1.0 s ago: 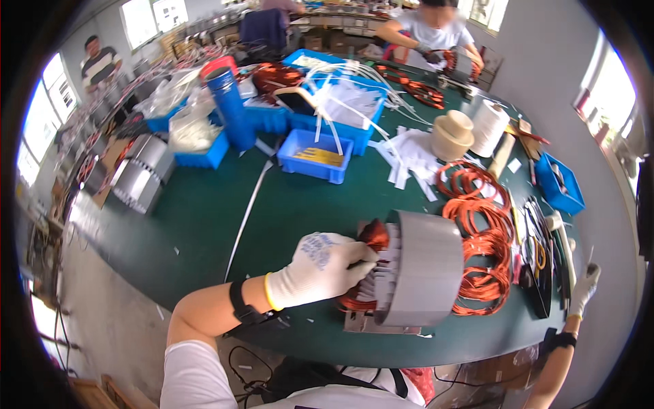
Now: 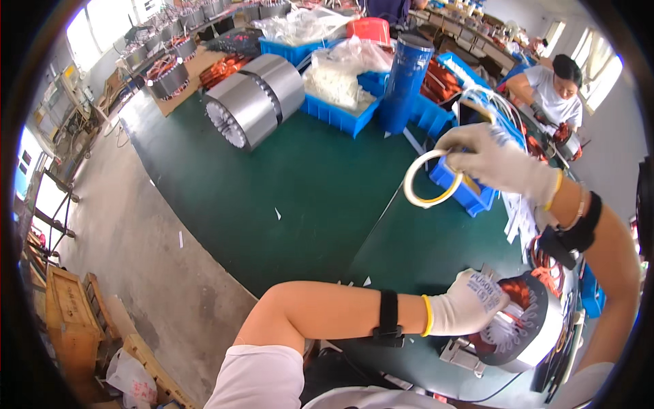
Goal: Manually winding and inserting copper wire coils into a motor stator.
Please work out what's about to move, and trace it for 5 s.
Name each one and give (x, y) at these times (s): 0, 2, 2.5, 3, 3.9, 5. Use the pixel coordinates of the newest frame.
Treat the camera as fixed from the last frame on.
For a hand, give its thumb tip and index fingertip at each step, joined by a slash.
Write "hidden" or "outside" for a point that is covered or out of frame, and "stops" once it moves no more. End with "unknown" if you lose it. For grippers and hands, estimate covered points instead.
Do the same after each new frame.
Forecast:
grey motor stator with copper windings: (519, 321) (521, 321) (519, 327) (504, 319) (477, 302) (478, 304)
thin white tape roll: (433, 179) (369, 105) (375, 102) stops
left hand: (487, 313)/(489, 305) (494, 314)/(498, 309) (490, 315)/(490, 312) (484, 307)/(485, 305) (462, 296)/(462, 288) (466, 298)/(467, 291)
right hand: (450, 163)/(441, 156) (411, 125)/(383, 91) (460, 114)/(438, 95) (598, 348)/(608, 339) (566, 377)/(571, 375) (567, 363)/(571, 360)

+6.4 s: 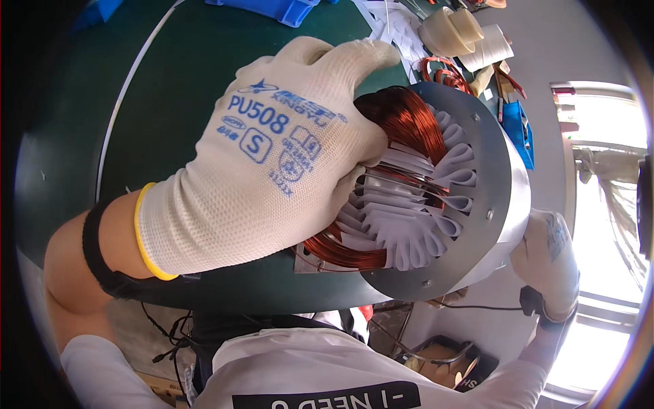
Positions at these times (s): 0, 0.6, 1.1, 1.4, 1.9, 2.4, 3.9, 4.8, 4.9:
grey motor stator with copper windings: (434, 192) (433, 193) (440, 196) (439, 194) (431, 193) (431, 190) (403, 179) (353, 166) (349, 167)
flat blade tool with dark handle: hidden hidden hidden hidden hidden hidden (490, 224) (462, 206) (462, 206)
long steel slot pressing tool: (393, 180) (415, 189) (424, 193) (398, 193) (400, 182) (395, 182) hidden hidden hidden
left hand: (343, 155)/(358, 150) (351, 160)/(360, 153) (351, 166)/(359, 158) (346, 162)/(354, 153) (350, 159)/(354, 114) (343, 159)/(349, 113) (354, 167)/(354, 144) (324, 155)/(323, 129) (321, 158)/(319, 128)
right hand: (514, 228)/(515, 230) (509, 241)/(504, 236) (508, 245)/(505, 235) (514, 249)/(517, 246) (501, 240)/(499, 233) (509, 247)/(509, 228) (481, 247)/(474, 248) (463, 228)/(469, 222) (464, 229)/(470, 223)

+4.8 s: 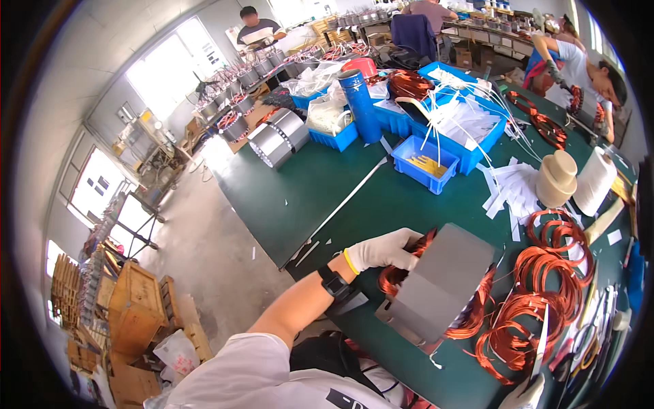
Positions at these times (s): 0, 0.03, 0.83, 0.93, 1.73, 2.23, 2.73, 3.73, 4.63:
grey motor stator with copper windings: (441, 283) (440, 283) (440, 281) (450, 285) (463, 295) (459, 296) (463, 297) (457, 294) (462, 298)
flat blade tool with dark handle: (540, 353) (538, 353) (550, 341) (544, 338) (481, 309) (478, 318) (475, 307) stops
left hand: (422, 268)/(432, 257) (420, 269)/(431, 256) (420, 273)/(426, 266) (423, 272)/(421, 268) (429, 274)/(436, 271) (428, 275)/(439, 272) (431, 272)/(441, 270) (433, 268)/(436, 271) (433, 270)/(432, 271)
right hand: (532, 376)/(541, 371) (532, 376)/(541, 372) (536, 375)/(550, 366) (544, 396)/(555, 386) (524, 363)/(526, 340) (526, 370)/(528, 353) (526, 374)/(529, 373) (518, 375)/(521, 374) (507, 362)/(504, 362)

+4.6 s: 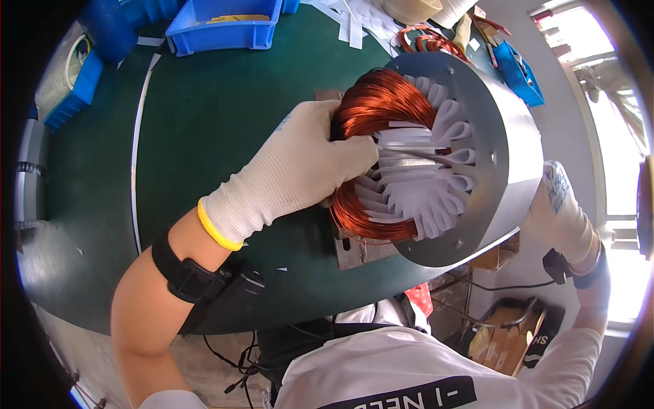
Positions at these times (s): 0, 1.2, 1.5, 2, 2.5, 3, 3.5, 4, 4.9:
grey motor stator with copper windings: (448, 160) (372, 151) (346, 137) (392, 130) (399, 129) (409, 132) (382, 130) (381, 128) (407, 138)
flat blade tool with dark handle: (421, 156) (506, 157) (504, 162) (501, 170) stops
left hand: (368, 147)/(358, 150) (336, 145)/(331, 140) (309, 130)/(309, 116) (329, 107)/(324, 78) (308, 177)/(308, 155) (324, 131)/(298, 166) (285, 184)/(294, 161) (285, 27)/(324, 56) (324, 3)/(380, 62)
right hand: (517, 192)/(518, 194) (510, 177)/(512, 168) (491, 133)/(479, 132) (435, 131)/(446, 118) (435, 156)/(451, 159) (440, 139)/(448, 151) (435, 169)/(437, 168) (463, 69)/(431, 72) (463, 57)/(427, 76)

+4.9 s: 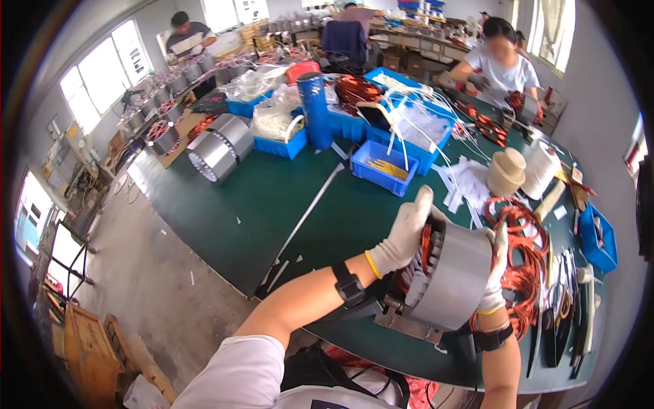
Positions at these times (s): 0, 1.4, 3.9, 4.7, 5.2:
grey motor stator with copper windings: (448, 274) (406, 260) (410, 261) hidden hidden
flat blade tool with dark handle: (540, 319) (540, 319) (540, 319) (454, 302) (442, 311)
left hand: (421, 187)/(447, 225) (400, 267)/(406, 237) (394, 255)/(396, 229) unknown
right hand: (506, 226)/(475, 239) (451, 277)/(457, 252) (537, 385)/(552, 370) (501, 321)/(497, 307) (488, 319)/(513, 324)

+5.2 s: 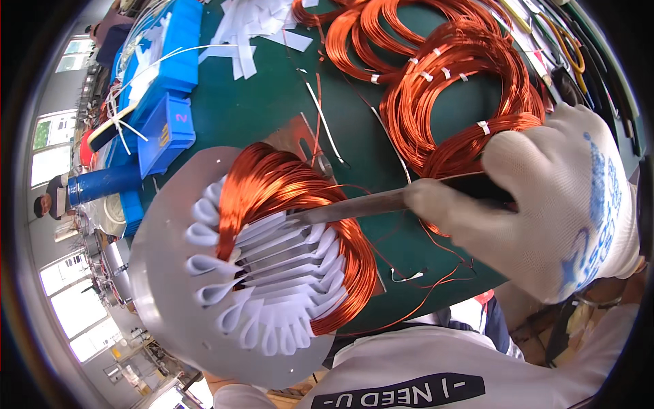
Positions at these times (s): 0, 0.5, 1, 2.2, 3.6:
grey motor stator with copper windings: hidden hidden hidden (254, 205) (283, 236)
flat blade tool with dark handle: (373, 204) (312, 188) (537, 95) (537, 95) hidden
long steel slot pressing tool: hidden hidden (587, 49) (469, 111) (361, 156)
right hand: (440, 212)/(509, 210) (371, 222)/(362, 215) (614, 94)/(610, 79) (567, 205)/(545, 167) (465, 184)/(440, 146)

